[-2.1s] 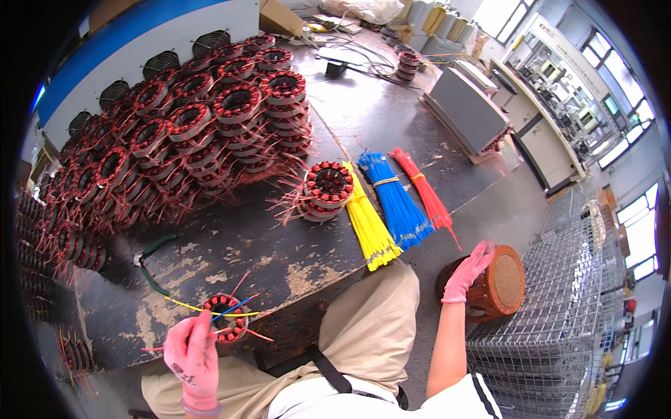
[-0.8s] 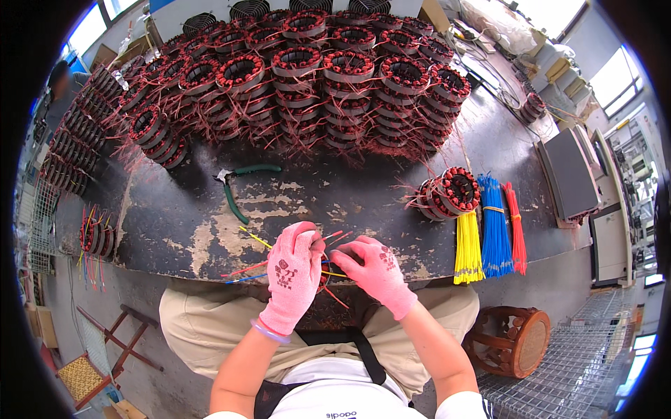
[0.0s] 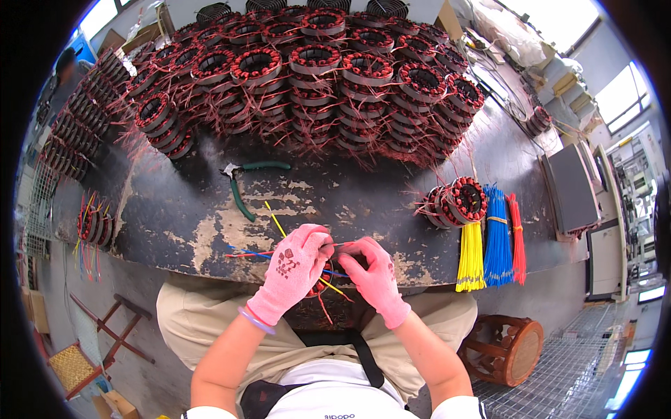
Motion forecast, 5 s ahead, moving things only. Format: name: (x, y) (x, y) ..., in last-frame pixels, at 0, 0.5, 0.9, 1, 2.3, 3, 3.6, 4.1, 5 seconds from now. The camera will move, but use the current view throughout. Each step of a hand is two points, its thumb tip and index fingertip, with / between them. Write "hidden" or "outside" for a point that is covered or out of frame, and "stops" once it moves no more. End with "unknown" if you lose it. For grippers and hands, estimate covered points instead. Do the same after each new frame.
left hand: (326, 253)/(326, 241) (329, 259)/(336, 250) (333, 264)/(335, 252) (332, 263)/(335, 253) (334, 268)/(338, 261) (334, 267)/(339, 261) (335, 270)/(340, 263) (335, 271)/(340, 265) (332, 273)/(335, 268)
right hand: (342, 259)/(340, 252) (354, 258)/(350, 249) (354, 255)/(350, 249) (354, 254)/(351, 248) (350, 269)/(349, 257) (354, 269)/(351, 249) (352, 267)/(351, 262) (351, 272)/(347, 277) (356, 278)/(359, 264)

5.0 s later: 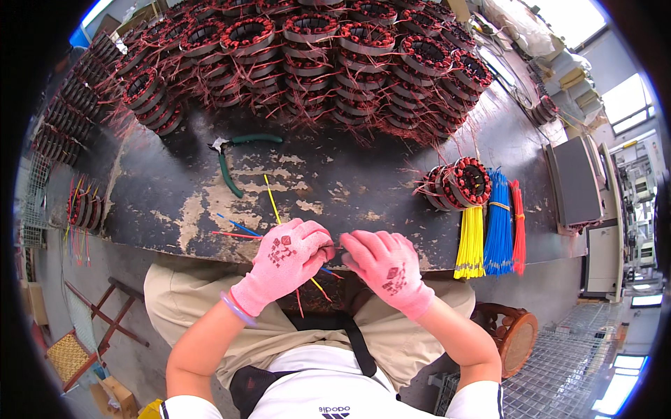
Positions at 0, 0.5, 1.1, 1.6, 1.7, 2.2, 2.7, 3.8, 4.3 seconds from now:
stator ring with red copper windings: hidden hidden hidden hidden hidden (292, 256) (297, 260) (267, 231) (265, 229)
red lead wire: (262, 238) (261, 240) (260, 240) (263, 240) (263, 240) (275, 244) hidden (278, 220) (283, 219)
green-handled wire cutters: (234, 154) (234, 154) (234, 154) (234, 154) (234, 154) (234, 154) (234, 154) (364, 255) (342, 255)
left hand: (323, 254)/(326, 249) (324, 257)/(326, 250) (327, 256)/(327, 247) (323, 250)/(326, 246) (323, 249)/(328, 242) (284, 290)/(301, 232) (299, 287)/(305, 234) (269, 263)/(276, 206) (263, 263)/(278, 209)
right hand: (349, 260)/(352, 245) (349, 253)/(347, 245) (346, 261)/(335, 244) (377, 277)/(372, 257) (372, 295)/(367, 277) (324, 245)/(327, 243) (333, 247)/(335, 240) (364, 261)/(346, 261) (338, 258)/(330, 272)

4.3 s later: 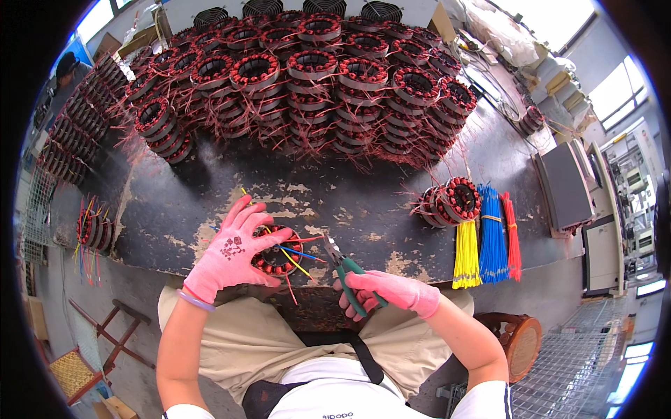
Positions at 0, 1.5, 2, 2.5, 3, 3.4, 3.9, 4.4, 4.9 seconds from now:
stator ring with red copper windings: (277, 251) (279, 249) (276, 252) (277, 252) (271, 249) (271, 248) (271, 248) (202, 248) (202, 252)
red lead wire: (292, 242) (292, 235) (279, 232) (280, 230) (264, 224) (265, 222) (266, 223) (197, 230) (198, 229)
green-handled wire cutters: (348, 273) (349, 280) (355, 280) (346, 277) (349, 285) (343, 278) (353, 273) (234, 182) (239, 178)
left hand: (275, 283)/(288, 234) (288, 278)/(285, 228) (284, 277)/(272, 222) (283, 279)/(275, 225) (291, 269)/(256, 222) (290, 269)/(257, 221) (290, 270)/(258, 221) (214, 269)/(187, 224) (212, 273)/(188, 227)
right hand: (345, 276)/(337, 290) (345, 281)/(338, 296) (358, 281)/(341, 295) (343, 278)/(335, 292) (351, 282)/(335, 298) (339, 275)/(333, 294) (346, 269)/(340, 281) (230, 195)/(247, 165) (335, 227)/(326, 197)

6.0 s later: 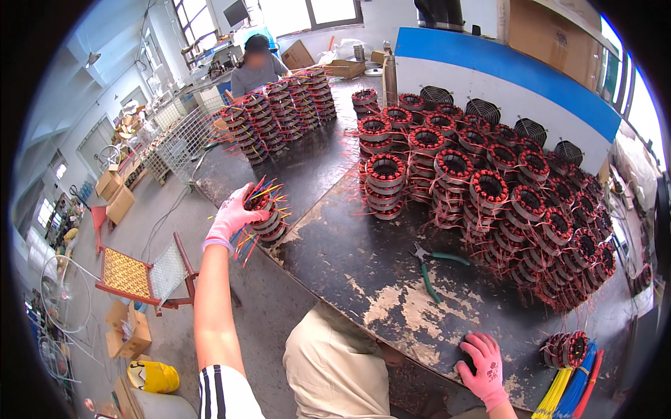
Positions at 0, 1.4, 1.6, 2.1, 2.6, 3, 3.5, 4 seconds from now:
stator ring with red copper windings: (576, 349) (488, 354) (495, 364) (486, 364) (484, 365) (502, 375) stops
yellow lead wire: hidden hidden hidden hidden (558, 385) (490, 385) (447, 344) (453, 347)
left hand: (266, 216)/(250, 184) (467, 400)/(490, 385) (473, 379)/(489, 353) (458, 378)/(477, 368) (462, 381)/(483, 365) (479, 396)/(490, 389) (462, 359)/(474, 353) (465, 356)/(481, 350)
right hand: (460, 366)/(464, 347) (463, 367)/(470, 361) (473, 381)/(486, 371) (532, 407)/(535, 412) outside (503, 418)/(515, 414) (467, 383)/(472, 381) (470, 360)/(466, 354)

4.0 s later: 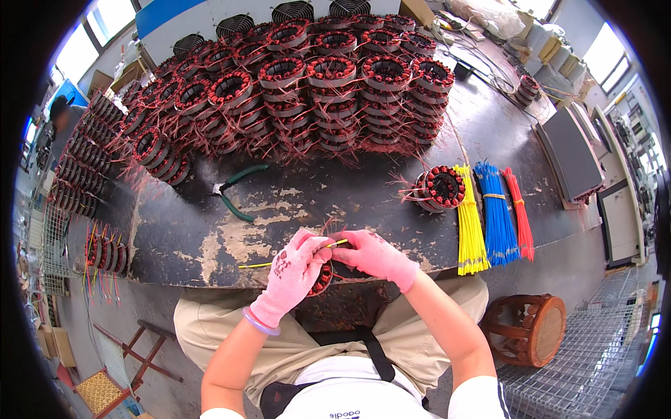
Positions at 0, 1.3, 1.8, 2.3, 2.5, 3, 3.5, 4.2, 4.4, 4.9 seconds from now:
left hand: (317, 256)/(328, 241) (333, 257)/(338, 243) (333, 261)/(337, 248) (340, 259)/(339, 249) (342, 261)/(340, 253) (343, 262)/(343, 254) (339, 263)/(343, 256) stops
right hand: (332, 256)/(330, 250) (342, 259)/(338, 254) (361, 260)/(359, 253) (356, 252)/(354, 245) (355, 252)/(353, 248) (359, 265)/(353, 240) (355, 260)/(354, 260) (358, 261)/(364, 248) (358, 265)/(359, 249) (357, 261)/(357, 259)

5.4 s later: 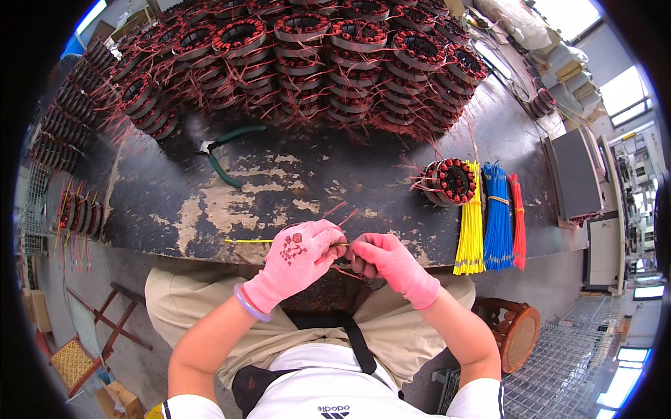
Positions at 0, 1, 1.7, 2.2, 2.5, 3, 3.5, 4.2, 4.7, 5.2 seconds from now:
yellow lead wire: (286, 242) (275, 231) (272, 243) stops
blue lead wire: hidden hidden hidden hidden hidden hidden (490, 227) (494, 229) (502, 276) (260, 249)
left hand: (334, 250)/(338, 242) (324, 244)/(324, 238) (322, 256)/(324, 249) (326, 259)/(325, 249) (325, 259)/(325, 249) (302, 227)/(305, 218) (293, 222)/(298, 216) (285, 223)/(291, 209) (319, 257)/(327, 228) (299, 240)/(303, 213)
right hand: (352, 249)/(347, 256) (346, 251)/(345, 228) (341, 261)/(342, 248) (345, 262)/(336, 243) (343, 265)/(331, 249) (351, 263)/(344, 242) (489, 264)/(483, 280) (494, 269)/(486, 283) (489, 318)/(490, 328) (332, 241)/(334, 235)

